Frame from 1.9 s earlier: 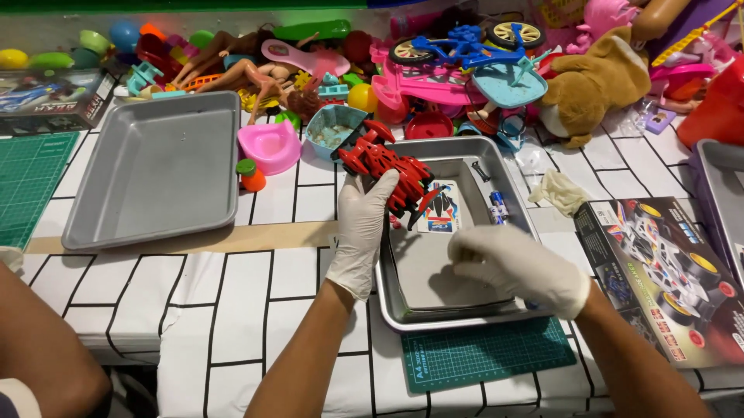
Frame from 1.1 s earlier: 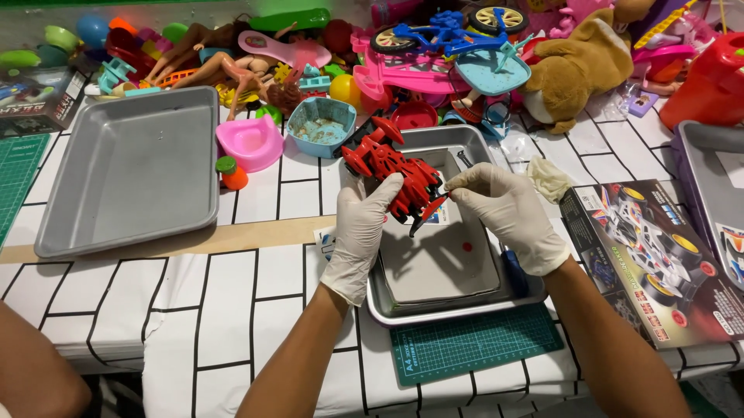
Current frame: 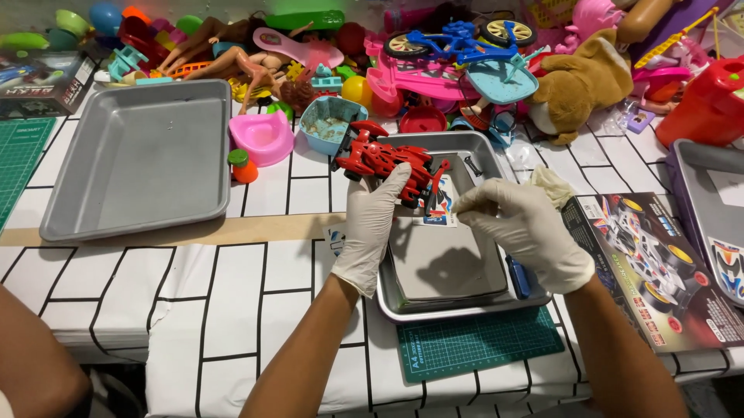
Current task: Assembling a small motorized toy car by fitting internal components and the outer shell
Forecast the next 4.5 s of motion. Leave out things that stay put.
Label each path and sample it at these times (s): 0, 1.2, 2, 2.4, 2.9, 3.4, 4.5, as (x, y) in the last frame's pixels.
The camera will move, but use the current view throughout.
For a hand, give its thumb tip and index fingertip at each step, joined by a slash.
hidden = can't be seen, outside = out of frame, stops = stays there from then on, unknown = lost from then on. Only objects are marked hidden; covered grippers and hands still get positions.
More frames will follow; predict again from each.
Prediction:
left hand: (408, 164)/(381, 156) (410, 170)/(385, 164) (410, 169)/(379, 158) (415, 166)/(385, 157) (416, 170)/(392, 163) (422, 174)/(396, 164) (427, 179)/(401, 168)
right hand: (451, 216)/(452, 210) (445, 217)/(448, 204) (441, 256)/(443, 248) (445, 227)/(444, 219) (444, 211)/(447, 194) (443, 216)/(440, 205) (440, 213)/(436, 210)

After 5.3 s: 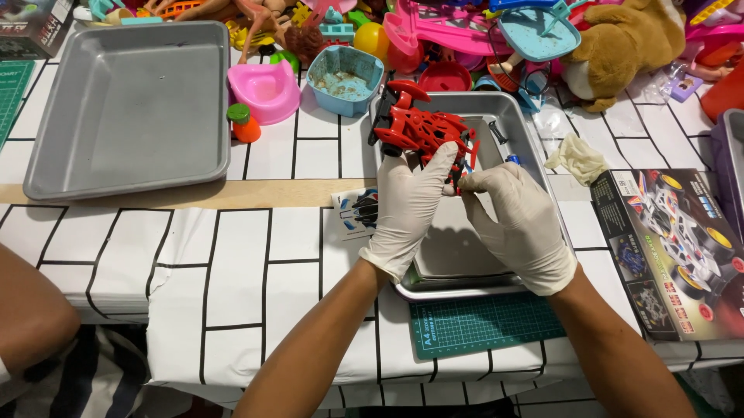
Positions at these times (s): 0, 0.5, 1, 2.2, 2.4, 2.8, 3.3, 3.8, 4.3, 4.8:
red toy car: (424, 132) (429, 133) (425, 133) (425, 134) (426, 134) (425, 133) (426, 133) (420, 129) (405, 135) (413, 139)
small red guide roller: (460, 190) (461, 190) (461, 189) hidden hidden (463, 191) (462, 191) (456, 187) (436, 198) (456, 198)
left hand: (453, 143)/(424, 135) (466, 145)/(433, 138) (455, 139)/(421, 125) (449, 141)/(419, 126) (458, 147)/(425, 132) (453, 141)/(420, 126) (451, 142)/(422, 129) (448, 148)/(416, 131) (442, 136)/(409, 120) (455, 140)/(421, 138)
right hand: (467, 185)/(461, 187) (465, 185)/(463, 189) (470, 185)/(466, 181) (475, 185)/(466, 187) (470, 187)/(462, 190) (480, 184)/(472, 180) (476, 190)/(466, 180) (495, 238)/(495, 230) (482, 208)/(479, 203) (495, 158)/(488, 151)

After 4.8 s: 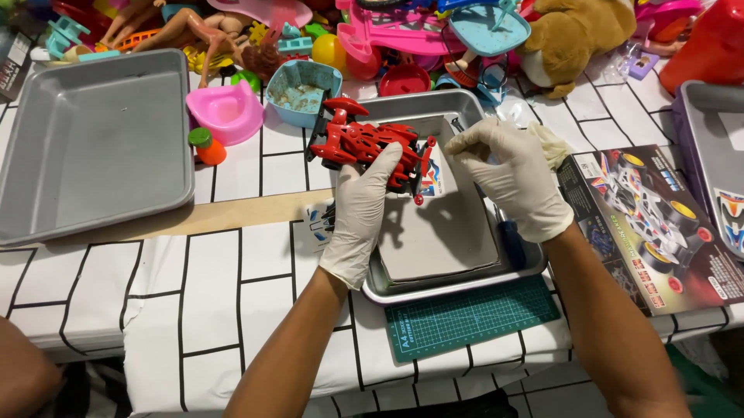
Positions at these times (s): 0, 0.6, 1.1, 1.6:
red toy car: (370, 146) (388, 152) stops
small red guide roller: (431, 142) (447, 160) stops
small red guide roller: (418, 200) (427, 217) stops
left hand: (408, 143)/(380, 143) (447, 155)/(408, 145) (451, 159)/(413, 146) (430, 170)/(419, 150)

